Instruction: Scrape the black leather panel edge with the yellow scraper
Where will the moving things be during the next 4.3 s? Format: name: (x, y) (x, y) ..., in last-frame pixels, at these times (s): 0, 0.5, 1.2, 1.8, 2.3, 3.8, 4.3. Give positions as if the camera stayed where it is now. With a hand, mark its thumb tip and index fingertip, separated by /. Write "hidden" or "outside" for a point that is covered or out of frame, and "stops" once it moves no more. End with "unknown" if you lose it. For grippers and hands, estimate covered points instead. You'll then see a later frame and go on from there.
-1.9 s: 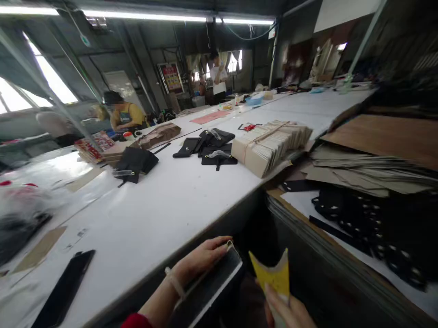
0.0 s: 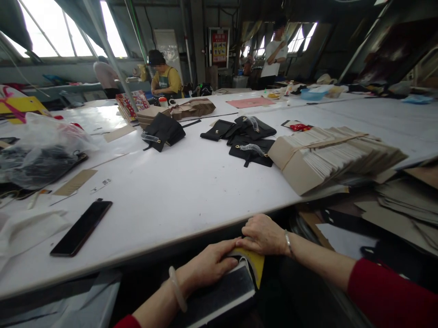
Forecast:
yellow notched scraper: (255, 253) (253, 250) (253, 248) (254, 256) (255, 261) (262, 263) (257, 257)
black leather bag with white-edged base: (216, 296) (217, 295) (221, 295) (222, 304) (220, 309) (208, 305) (210, 303)
left hand: (236, 265)/(249, 242) (235, 262)/(243, 258) (237, 260)/(236, 265) (239, 265)/(241, 270) (238, 269)/(241, 271) (237, 269)/(244, 272) (236, 268)/(239, 275)
right hand: (237, 242)/(252, 241) (236, 237)/(250, 240) (233, 240)/(247, 241) (235, 245)/(249, 249) (237, 247)/(252, 254) (256, 257)/(247, 261) (244, 264)/(244, 261)

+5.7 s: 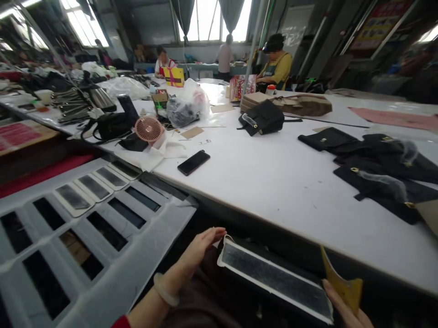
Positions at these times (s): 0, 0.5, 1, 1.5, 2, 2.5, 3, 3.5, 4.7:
yellow notched scraper: (348, 302) (320, 285) (295, 268) (238, 232) (231, 226) (231, 228) (234, 234) (242, 247) (235, 229)
black leather bag with white-edged base: (272, 282) (269, 276) (256, 272) (249, 265) (243, 260) (242, 260) (246, 268) (255, 272) (255, 266)
left hand: (216, 229)/(226, 231) (223, 238)/(232, 246) (222, 243)/(229, 241) (220, 245)/(213, 227) (221, 243)/(219, 229) (221, 242)/(223, 229) (222, 247)/(227, 236) (219, 238)/(230, 246) (223, 244)/(232, 234)

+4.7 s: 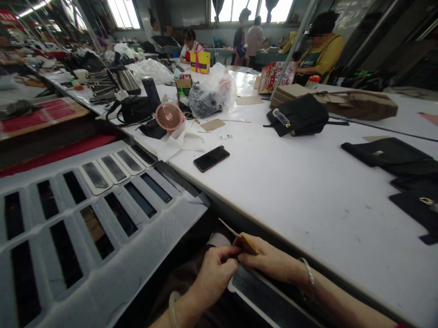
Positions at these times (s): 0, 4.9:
black leather bag with white-edged base: (275, 302) outside
left hand: (237, 262)/(248, 251) (280, 260)/(272, 246)

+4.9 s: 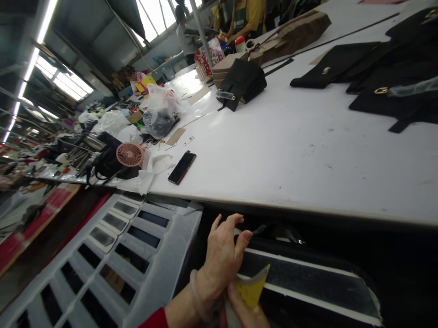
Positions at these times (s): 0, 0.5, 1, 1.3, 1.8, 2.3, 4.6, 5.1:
yellow notched scraper: hidden (315, 274) (359, 171) (365, 179) (359, 178) stops
black leather bag with white-edged base: (305, 284) (269, 278) (286, 290) (288, 285) (274, 280) (277, 278) stops
left hand: (248, 232)/(244, 222) (202, 241)/(216, 229) (212, 262)/(218, 240) (218, 261)/(220, 237) (209, 251)/(220, 236) (216, 248)/(226, 235) (219, 246)/(232, 238) (222, 246)/(233, 237)

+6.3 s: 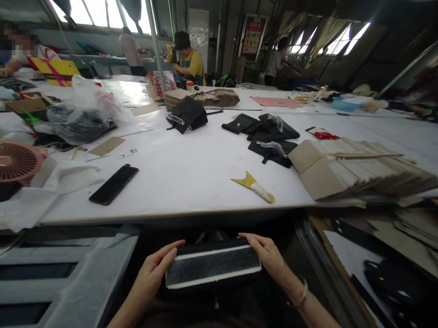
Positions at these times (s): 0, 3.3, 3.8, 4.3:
black leather bag with white-edged base: (213, 267) (214, 254) stops
black panel with white corner tabs: hidden hidden outside (220, 279)
left hand: (179, 244)/(185, 240) (156, 289)/(165, 266) unknown

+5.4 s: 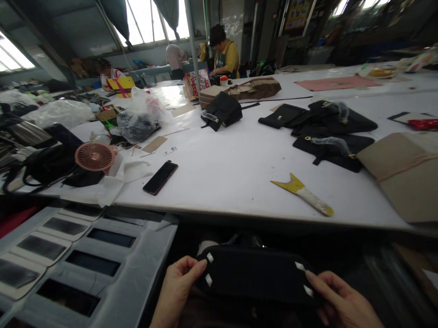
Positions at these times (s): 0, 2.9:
right hand: (306, 271)/(315, 293) (301, 269)/(309, 265)

